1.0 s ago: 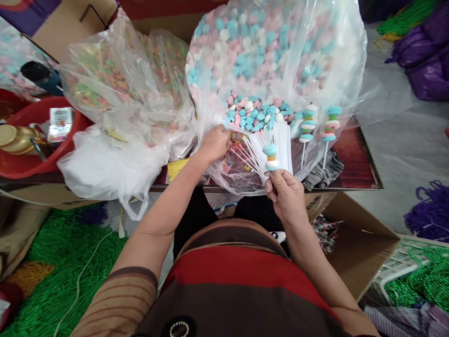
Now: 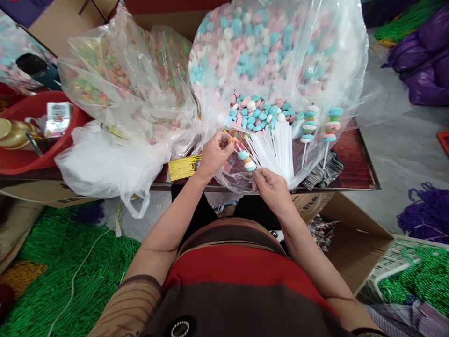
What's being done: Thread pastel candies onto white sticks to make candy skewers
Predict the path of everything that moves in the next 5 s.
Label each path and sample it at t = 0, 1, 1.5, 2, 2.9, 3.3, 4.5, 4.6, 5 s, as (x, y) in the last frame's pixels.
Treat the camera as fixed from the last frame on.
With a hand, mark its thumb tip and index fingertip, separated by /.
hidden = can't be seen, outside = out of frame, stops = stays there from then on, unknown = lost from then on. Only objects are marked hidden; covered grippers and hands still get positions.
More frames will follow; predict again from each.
candy skewer on white stick: (248, 162) (252, 160) (248, 165) (248, 163) (247, 162) (246, 165) (261, 166) (266, 165) (289, 157)
orange gummy ring: (232, 139) (231, 141) (234, 146) (234, 143) (241, 145) (239, 148) (263, 153) (265, 153) (291, 143)
left hand: (232, 142)/(232, 141) (236, 142)/(230, 142) (235, 147)/(232, 145) (235, 142)/(230, 142) (229, 141)/(233, 134) (234, 136)/(234, 139) (259, 151)/(269, 157) (261, 146)/(271, 153) (246, 120)/(240, 119)
right hand: (254, 171)/(251, 180) (255, 170)/(251, 176) (255, 175)/(255, 187) (252, 173)/(250, 183) (250, 171)/(246, 178) (251, 173)/(248, 181) (261, 172)/(256, 179) (265, 173)/(261, 178) (284, 168)/(279, 171)

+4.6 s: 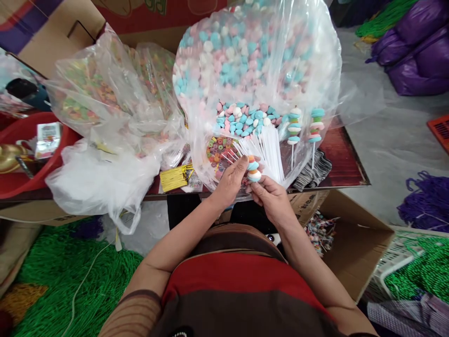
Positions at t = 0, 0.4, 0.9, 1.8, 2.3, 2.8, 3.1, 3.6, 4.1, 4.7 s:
candy skewer on white stick: (253, 171) (277, 160) (282, 162) (282, 148) (270, 134) (261, 141) (259, 144) (258, 158) (245, 182) (238, 181)
orange gummy ring: (251, 159) (275, 148) (276, 148) (282, 131) (271, 115) (267, 120) (265, 122) (263, 134) (240, 164) (236, 164)
pink pastel candy: hidden hidden hidden hidden (239, 145) (240, 158) (242, 160) (230, 162) (232, 155) (232, 158)
left hand: (246, 153)/(258, 158) (234, 126)/(229, 126) (226, 127)/(225, 127) (225, 128)/(230, 126) (242, 140)/(236, 137) (241, 158)/(244, 157) (239, 158)/(247, 158) (239, 150)/(236, 161) (235, 150)/(236, 150) (236, 159)/(238, 152)
right hand: (252, 180)/(251, 183) (270, 173)/(267, 175) (272, 174)/(268, 179) (264, 158)/(262, 163) (252, 148)/(251, 144) (244, 153)/(248, 154) (244, 156)/(250, 157) (257, 167)/(250, 173) (253, 190)/(247, 198) (241, 190)/(240, 201)

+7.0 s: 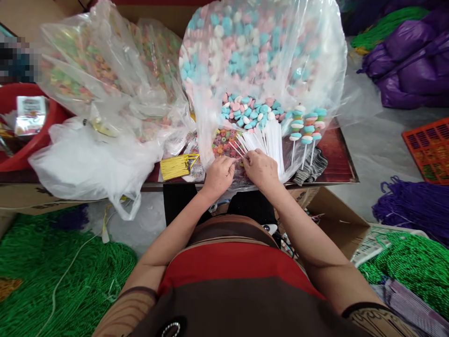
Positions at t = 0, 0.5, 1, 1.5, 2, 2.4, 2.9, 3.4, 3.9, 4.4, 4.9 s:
white skewer stick: hidden (242, 156) (243, 164) (246, 145) (269, 154) (272, 150) (271, 149) (275, 140) (281, 130) (267, 141) (252, 146)
blue and pink pastel candy: hidden hidden hidden hidden hidden hidden hidden hidden (234, 120) (250, 147) (238, 147)
left hand: (231, 163)/(238, 163) (239, 142)/(243, 135) (245, 142)/(245, 138) (214, 125)/(213, 129) (261, 164)/(258, 169) (231, 113)/(236, 113) (232, 106)/(234, 106) (233, 120)/(233, 119) (245, 118)/(244, 120) (242, 135)/(242, 142) (232, 136)/(245, 140)
right hand: (244, 157)/(244, 159) (245, 160)/(243, 164) (241, 162)/(239, 164) (273, 155)/(255, 148) (273, 147)/(263, 146) (271, 152)/(263, 151) (270, 153)/(262, 153) (272, 143)/(265, 144) (267, 134)/(263, 134) (249, 146)/(252, 148) (237, 146)/(237, 153)

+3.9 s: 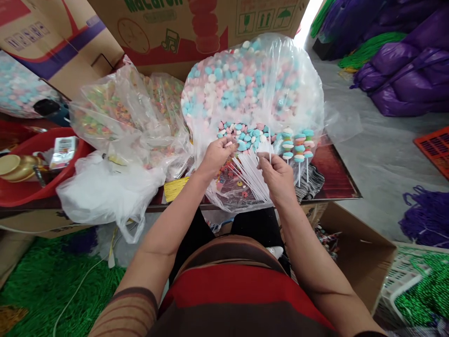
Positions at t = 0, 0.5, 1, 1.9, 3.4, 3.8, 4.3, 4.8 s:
white skewer stick: (270, 153) (258, 163) (245, 168) (239, 184) (243, 188) (242, 187) (269, 181) (250, 186)
blue and pink pastel candy: (229, 145) (243, 169) (232, 169) (225, 170) (233, 175) (235, 174) (268, 175) (249, 183)
left hand: (238, 143)/(237, 144) (234, 159)/(236, 164) (225, 160)/(239, 163) (229, 164)/(227, 168) (238, 178)/(238, 173) (240, 178)/(241, 172) (217, 167)/(223, 165) (220, 171)/(220, 173)
right hand: (258, 157)/(255, 156) (242, 169)/(246, 170) (231, 169)/(232, 174) (243, 194)/(237, 186) (243, 195)/(237, 193) (240, 191)/(239, 198) (266, 180)/(264, 186) (249, 190)/(247, 197)

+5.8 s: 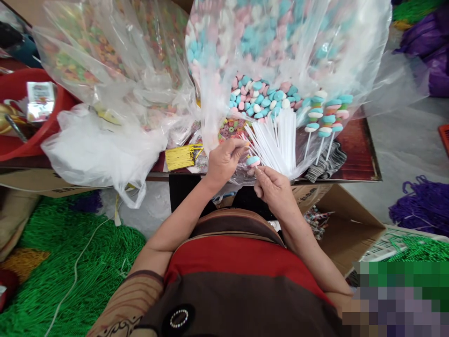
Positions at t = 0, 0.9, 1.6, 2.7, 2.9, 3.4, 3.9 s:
white skewer stick: (254, 165) (255, 163) (259, 163) (286, 156) (286, 153) (252, 100) (251, 102)
blue and pink pastel candy: (253, 162) (255, 163) (259, 163) (286, 156) (286, 153) (253, 99) hidden
orange gummy ring: (246, 144) (253, 156) (258, 155) (288, 148) (288, 144) (250, 93) hidden
blue pastel candy: hidden hidden hidden hidden hidden (229, 100) (227, 121)
left hand: (249, 148)/(248, 148) (229, 128)/(230, 131) (263, 152)/(257, 149) (244, 107)/(245, 108) (241, 99)/(244, 98) (230, 102)/(228, 96) (228, 121)/(225, 115)
right hand: (254, 166)/(250, 176) (256, 166)/(251, 176) (257, 164)/(251, 175) (287, 159)/(273, 166) (287, 156)/(275, 165) (255, 105)/(251, 110) (250, 108)/(249, 111)

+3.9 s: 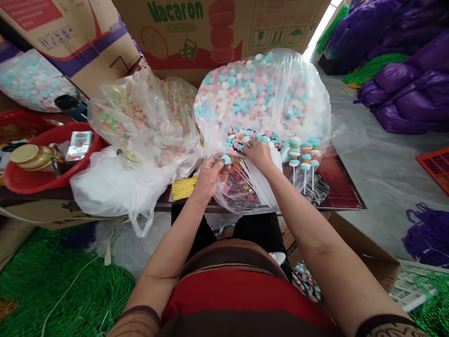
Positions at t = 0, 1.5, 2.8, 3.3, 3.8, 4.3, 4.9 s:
white skewer stick: (245, 143) (268, 172) (251, 195) (283, 184) (267, 187) (265, 187) (244, 169)
blue and pink pastel candy: hidden (268, 172) (251, 196) (284, 184) (268, 187) (265, 188) (244, 169)
orange gummy ring: hidden (269, 165) (249, 189) (284, 178) (267, 182) (264, 183) (242, 164)
blue pastel candy: (226, 159) (238, 169) (244, 175) (284, 172) (266, 176) (262, 177) (241, 159)
left hand: (227, 159)/(224, 154) (243, 168)/(236, 165) (246, 180)/(246, 175) (235, 172)/(238, 170) (232, 174)/(232, 175) (228, 176)/(229, 176) (236, 177)/(236, 171)
right hand: (245, 148)/(244, 149) (258, 176)/(249, 177) (250, 201)/(243, 208) (277, 188)/(270, 191) (265, 192)/(259, 195) (262, 192)/(255, 195) (237, 174)/(238, 174)

